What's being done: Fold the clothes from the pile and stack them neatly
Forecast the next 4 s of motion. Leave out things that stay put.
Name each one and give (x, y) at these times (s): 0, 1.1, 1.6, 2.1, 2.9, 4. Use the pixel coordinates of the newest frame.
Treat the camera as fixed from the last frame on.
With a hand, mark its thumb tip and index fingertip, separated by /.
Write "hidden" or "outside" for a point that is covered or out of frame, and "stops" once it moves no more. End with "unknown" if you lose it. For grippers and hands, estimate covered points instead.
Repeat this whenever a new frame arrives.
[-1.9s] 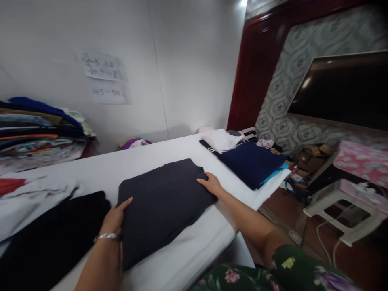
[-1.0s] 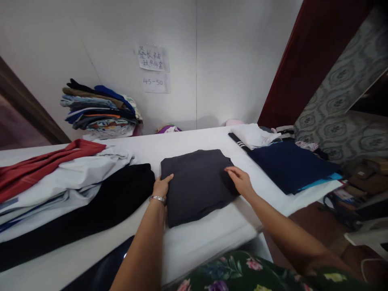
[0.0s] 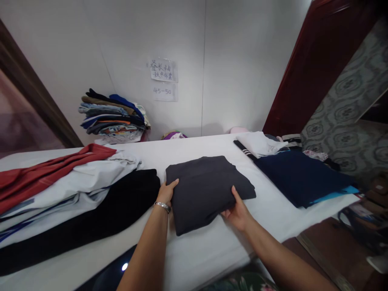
dark gray folded garment: (205, 190) (280, 160) (300, 163) (302, 165) (298, 165) (310, 167)
left hand: (180, 180)/(178, 179) (228, 153)/(224, 148) (270, 166)/(262, 164) (237, 179)/(232, 179) (236, 187)/(232, 187) (238, 193)/(235, 192)
right hand: (230, 187)/(222, 188) (284, 163)/(283, 161) (330, 172)/(331, 171) (334, 170)/(350, 163) (306, 156)/(309, 154) (234, 185)/(230, 177)

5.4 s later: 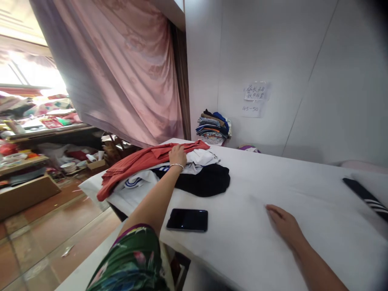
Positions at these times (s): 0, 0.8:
left hand: (185, 153)/(185, 147) (170, 137)/(169, 140)

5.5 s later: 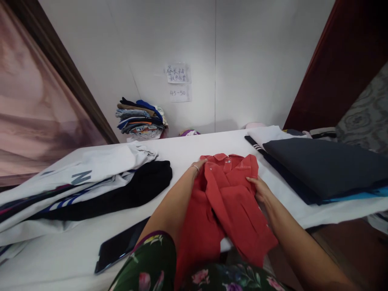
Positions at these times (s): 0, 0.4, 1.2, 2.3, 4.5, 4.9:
red button-up shirt: (226, 206) (219, 198) (218, 117) (227, 171) (217, 174) (217, 174)
left hand: (207, 160)/(205, 165) (202, 137)/(201, 129) (235, 35)/(247, 23) (179, 190)/(187, 181) unknown
right hand: (246, 178)/(247, 170) (261, 165)/(267, 154) (279, 143)/(264, 129) (280, 176)/(286, 166) (305, 148)/(309, 146) (309, 155)/(314, 151)

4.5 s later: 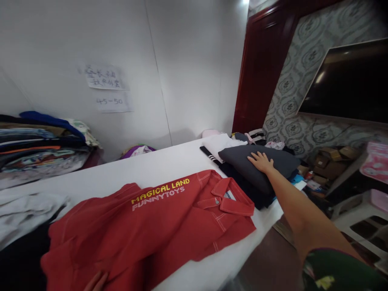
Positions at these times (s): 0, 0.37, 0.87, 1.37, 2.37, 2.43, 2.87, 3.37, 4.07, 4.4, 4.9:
red button-up shirt: (155, 226) (155, 226) (158, 245) (159, 243) (158, 223) (159, 224) (175, 223) (176, 225) (159, 236) (150, 256) (149, 257)
right hand: (248, 157)/(250, 153) (252, 162)/(254, 157) (215, 221)/(208, 213) (169, 235)/(164, 229) (184, 135)/(181, 138) (179, 146)/(180, 145) (209, 210)/(204, 203) (220, 229)/(214, 217) (240, 227)/(236, 209) (233, 249)/(227, 257) (237, 256)/(225, 260)

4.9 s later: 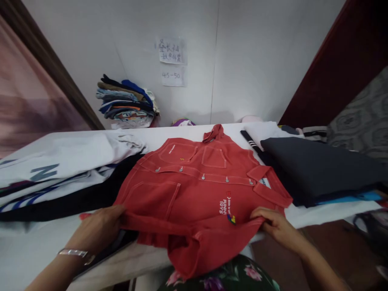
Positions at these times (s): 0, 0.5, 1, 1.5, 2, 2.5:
red button-up shirt: (200, 190) (201, 189) (200, 190) (200, 182) (197, 181) (193, 181)
left hand: (117, 217)/(122, 221) (131, 196)/(136, 195) (163, 150)/(158, 148) (160, 139)/(154, 139) (155, 144)/(149, 142) (161, 187)/(163, 183)
right hand: (265, 223)/(253, 221) (258, 217)/(247, 209) (247, 157)/(248, 152) (243, 141)/(245, 137) (238, 151)/(242, 146) (250, 172)/(248, 168)

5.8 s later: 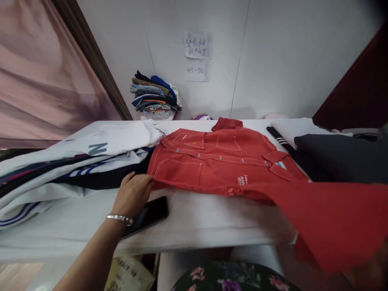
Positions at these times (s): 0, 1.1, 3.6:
red button-up shirt: (227, 166) (228, 155) (242, 175)
left hand: (153, 182)/(155, 181) (182, 143)/(181, 141) (172, 174)/(168, 174)

